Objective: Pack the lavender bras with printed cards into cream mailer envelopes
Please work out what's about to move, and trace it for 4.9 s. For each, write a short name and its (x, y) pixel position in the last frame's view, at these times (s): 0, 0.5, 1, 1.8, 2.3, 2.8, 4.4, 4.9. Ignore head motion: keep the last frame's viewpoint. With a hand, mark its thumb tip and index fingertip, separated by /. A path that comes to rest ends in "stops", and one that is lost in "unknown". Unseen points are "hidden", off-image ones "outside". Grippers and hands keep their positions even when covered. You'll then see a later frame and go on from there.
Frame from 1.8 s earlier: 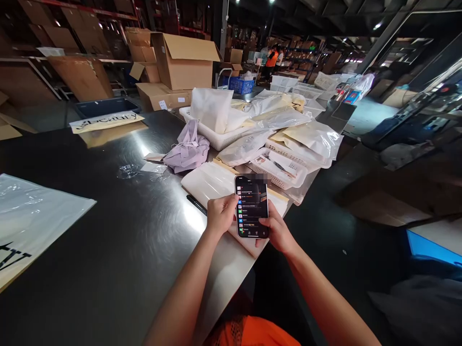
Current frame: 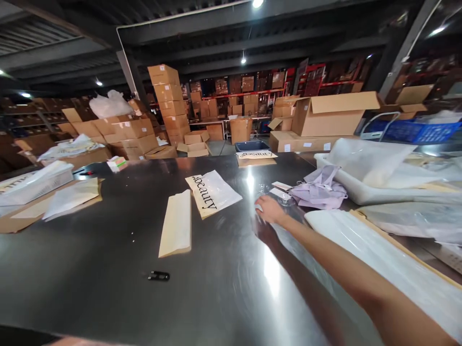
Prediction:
cream mailer envelope: (213, 192) (219, 205) (255, 236) (264, 264) (263, 269) (255, 272) (260, 267) (251, 251)
lavender bra: (320, 189) (320, 189) (320, 189) (320, 189) (320, 189) (320, 189) hidden (287, 304)
right hand: (254, 206)/(257, 204) (220, 214)/(228, 211) (303, 260)/(298, 246) (342, 317)/(330, 284) (384, 305)/(372, 283) (412, 341)/(439, 331) unknown

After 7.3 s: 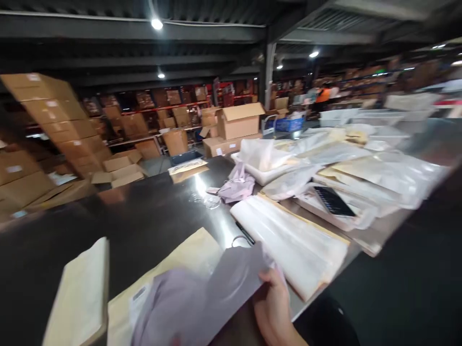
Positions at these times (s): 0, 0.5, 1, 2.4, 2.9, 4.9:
cream mailer envelope: (170, 269) (170, 269) (170, 269) (170, 269) (170, 269) (205, 315)
lavender bra: (202, 298) (219, 271) (199, 274) (238, 301) (208, 328) hidden
right hand: (259, 270)/(259, 260) (259, 221)/(267, 218) (281, 202)/(289, 192) (312, 238)/(306, 225) (226, 314)/(211, 280) unknown

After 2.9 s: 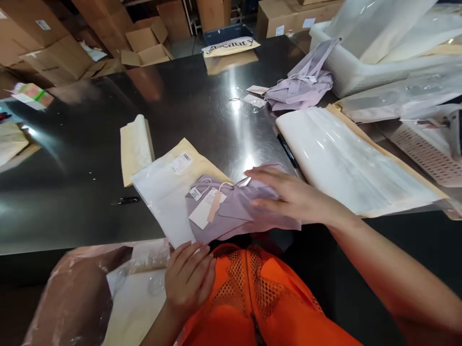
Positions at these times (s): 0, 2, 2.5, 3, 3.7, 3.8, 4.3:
cream mailer envelope: (173, 187) (234, 198) (239, 197) (243, 175) (236, 194) (230, 196) (221, 192)
lavender bra: (238, 205) hidden (278, 231) hidden hidden hidden hidden
left hand: (212, 257)/(216, 257) (245, 198)/(242, 210) (263, 226)/(254, 236) (245, 192)/(236, 199) (223, 260)/(222, 274) (225, 261)/(221, 274) (233, 244)/(239, 255)

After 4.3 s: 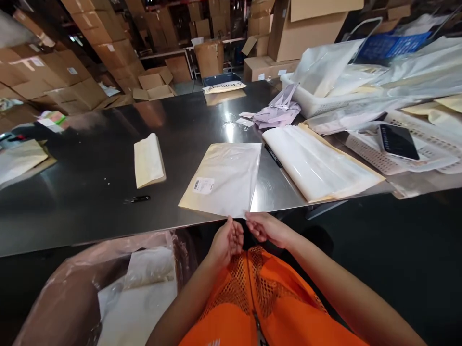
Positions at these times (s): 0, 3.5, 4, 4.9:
cream mailer envelope: (224, 87) (224, 87) (225, 82) (187, 103)
right hand: (246, 207)/(253, 225) (232, 130)/(227, 120) (223, 90)/(223, 81) (177, 68)/(181, 73)

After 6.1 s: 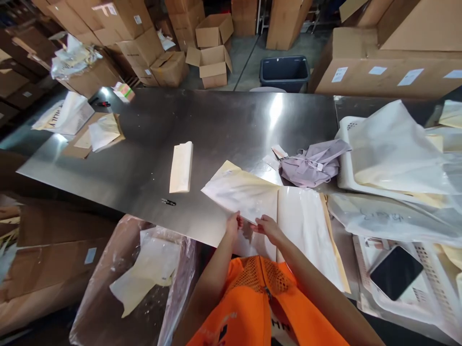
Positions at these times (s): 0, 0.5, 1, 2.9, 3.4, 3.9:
cream mailer envelope: (242, 192) (247, 206) (257, 201) (231, 194) (214, 196) (213, 198)
left hand: (237, 209)/(240, 215) (216, 221)/(212, 219) (253, 229)/(249, 226) (212, 204)/(216, 208) (186, 205)/(190, 206) (168, 221)/(173, 220)
right hand: (253, 218)/(259, 221) (278, 218)/(281, 219) (283, 204)/(291, 201) unknown

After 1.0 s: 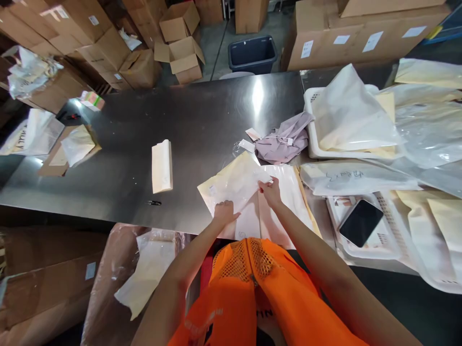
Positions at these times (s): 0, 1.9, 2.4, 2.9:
cream mailer envelope: (235, 185) (211, 183) (197, 188) (196, 190)
left hand: (236, 211)/(232, 209) (193, 195)/(199, 198) (170, 202)/(175, 202) (154, 220)/(159, 218)

